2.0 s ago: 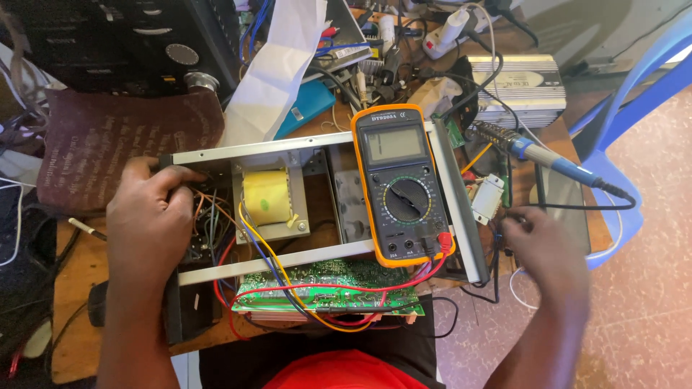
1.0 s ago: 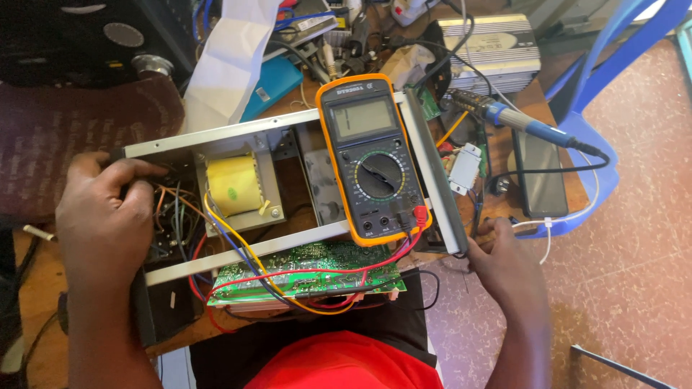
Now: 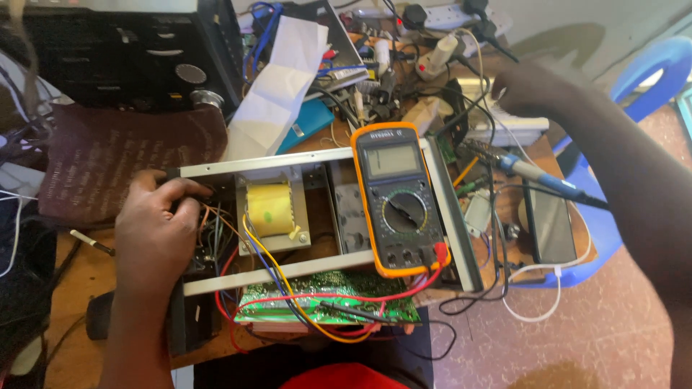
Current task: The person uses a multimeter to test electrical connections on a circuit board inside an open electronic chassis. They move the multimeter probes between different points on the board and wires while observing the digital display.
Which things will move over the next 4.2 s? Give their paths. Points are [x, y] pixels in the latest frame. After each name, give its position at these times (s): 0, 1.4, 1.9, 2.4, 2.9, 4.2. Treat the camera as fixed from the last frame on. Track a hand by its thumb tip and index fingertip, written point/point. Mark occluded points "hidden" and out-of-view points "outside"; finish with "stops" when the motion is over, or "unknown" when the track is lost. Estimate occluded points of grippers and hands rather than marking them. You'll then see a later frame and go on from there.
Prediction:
black power cord with plug: [489, 119] [520, 155] [572, 131] [584, 111] [536, 63] [477, 32]
right hand: [507, 101]/[502, 104] [539, 110]/[505, 80] [586, 86]/[576, 55] [608, 36]/[601, 37] [517, 22]/[508, 31] [490, 32]/[484, 45]

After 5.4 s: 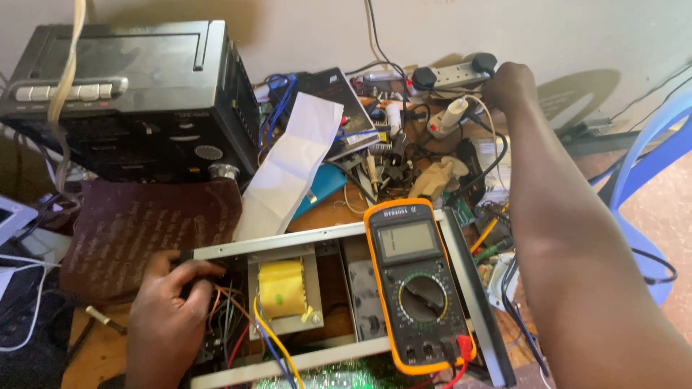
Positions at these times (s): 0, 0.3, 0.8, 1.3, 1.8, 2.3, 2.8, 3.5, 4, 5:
black power cord with plug: [492, 92] [481, 90] [487, 96] [485, 66] [457, 69] [455, 72] [453, 73] hidden hidden [513, 146]
left hand: [205, 284]/[226, 276] [204, 282]/[225, 275] [206, 281]/[226, 275] [207, 280]/[229, 274] [207, 282]/[229, 276] [206, 285]/[227, 275] [206, 282]/[225, 272] [205, 285]/[228, 278] [198, 299]/[224, 284] [201, 297]/[223, 279]
right hand: [496, 97]/[493, 103] [475, 87]/[488, 83] [493, 88]/[493, 92] [476, 77]/[488, 73] [457, 70]/[455, 78] [453, 77]/[449, 79] [447, 76]/[449, 84] [438, 76]/[418, 69] [424, 153]/[413, 147] [516, 321]/[497, 307]

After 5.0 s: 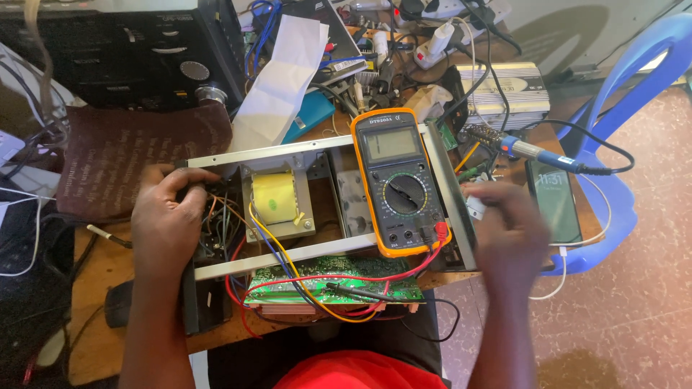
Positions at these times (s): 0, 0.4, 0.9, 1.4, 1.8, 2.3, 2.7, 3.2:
red multimeter probe lead: [333, 278] [333, 278] [333, 278] [333, 278] [333, 278] [333, 278] [352, 305] [345, 345]
black multimeter probe lead: [355, 293] [355, 293] [355, 293] [355, 293] [355, 293] [355, 293] [355, 293] [438, 298]
left hand: [197, 194]/[217, 179] [198, 191]/[219, 181] [198, 191]/[218, 180] [198, 192]/[216, 178] [202, 190]/[215, 179] [350, 288]/[346, 268] [311, 325]/[319, 322] [321, 384]/[327, 365]
right hand: [483, 202]/[466, 188] [542, 150]/[548, 140] [543, 154]/[530, 156] [517, 164]/[503, 178] [451, 208]/[444, 190] [417, 253]/[429, 193] [456, 306]/[444, 284] [445, 295]/[446, 283]

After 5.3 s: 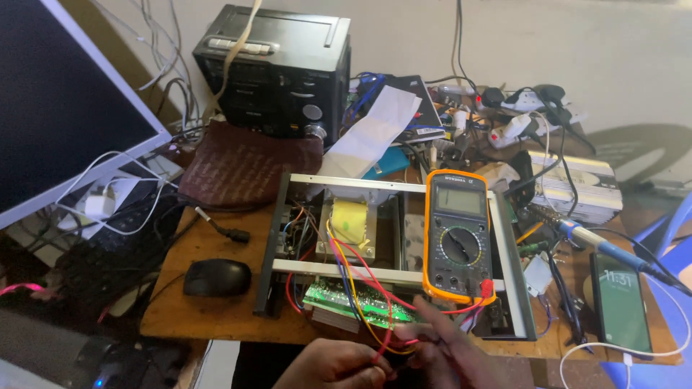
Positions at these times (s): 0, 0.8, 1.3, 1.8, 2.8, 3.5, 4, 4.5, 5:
orange digital multimeter: [458, 237] [458, 237] [458, 237] [458, 237] [458, 237] [458, 239] [481, 243] [477, 239] [475, 238]
red multimeter probe lead: [387, 335] [393, 325] [371, 315] [390, 318] [374, 309] [321, 256] [265, 275] [263, 265] [256, 267]
black multimeter probe lead: [416, 354] [422, 353] [426, 353] [425, 365] [416, 351] [460, 304] [486, 306] [461, 314] [383, 310]
left hand: [384, 378]/[391, 378] [377, 376]/outside [353, 351]/[377, 352] [375, 366]/[379, 352] [372, 352]/[376, 335] [294, 280]/[293, 279] [271, 268]/[270, 265] [299, 247]/[299, 243] [297, 254]/[302, 254]
right hand: [424, 348]/[417, 307] [385, 359]/[377, 364] [403, 365]/[386, 348] [387, 373]/[369, 369] [381, 374]/[379, 358] [450, 314]/[446, 281] [507, 322]/[502, 295] [497, 313]/[506, 294] [456, 348]/[445, 342]

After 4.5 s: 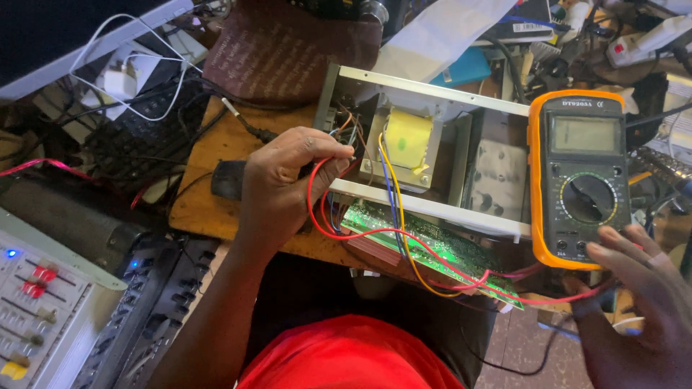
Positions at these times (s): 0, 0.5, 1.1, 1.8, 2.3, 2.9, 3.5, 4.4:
red multimeter probe lead: [314, 186] [309, 197] [439, 307] [419, 311] [418, 301] [418, 299] [417, 300] [361, 319]
black multimeter probe lead: [600, 297] [561, 328] [545, 328] [527, 309] [530, 302] [507, 309] [509, 308] [498, 301]
left hand: [348, 160]/[348, 154] [343, 168]/[350, 169] [462, 288]/[471, 285] [445, 285]/[452, 283] [443, 280]/[451, 277] [439, 270]/[446, 273] [436, 268]/[446, 274] [360, 292]/[392, 293]
right hand: [579, 274]/[604, 256] [532, 311]/[514, 299] [523, 315]/[528, 303] [492, 306]/[491, 308] [519, 312]/[503, 284] [484, 304]/[480, 296] [482, 297]/[478, 292] [452, 302]/[474, 273]

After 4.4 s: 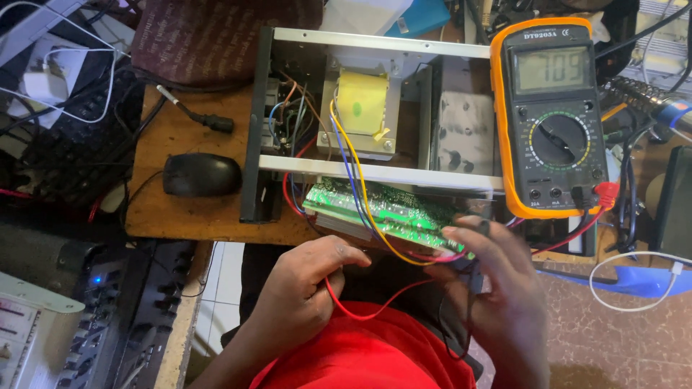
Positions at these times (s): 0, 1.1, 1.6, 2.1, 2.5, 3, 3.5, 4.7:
red multimeter probe lead: [337, 300] [303, 261] [307, 283] [253, 179] hidden hidden hidden hidden
black multimeter probe lead: [478, 259] [479, 245] [405, 186] [400, 170] [399, 193] [406, 183] [406, 175] [402, 176]
open metal chassis with transformer: [409, 111] [409, 111] [409, 111] [407, 112] [409, 121] [413, 132] stops
green circuit board: [389, 214] [391, 204] [360, 196] [363, 197] [363, 210] stops
left hand: [334, 272]/[366, 268] [312, 228]/[331, 214] [304, 257]/[318, 231] [249, 130]/[242, 88] [250, 160]/[238, 116] [279, 102]/[273, 104] [273, 91]/[271, 95] [271, 87]/[278, 73]
right hand: [433, 267]/[451, 234] [466, 264]/[441, 241] [395, 183]/[373, 160] [385, 179]/[374, 146] [391, 197]/[379, 160] [395, 204]/[380, 167] [399, 200]/[380, 168] [392, 189]/[376, 179]

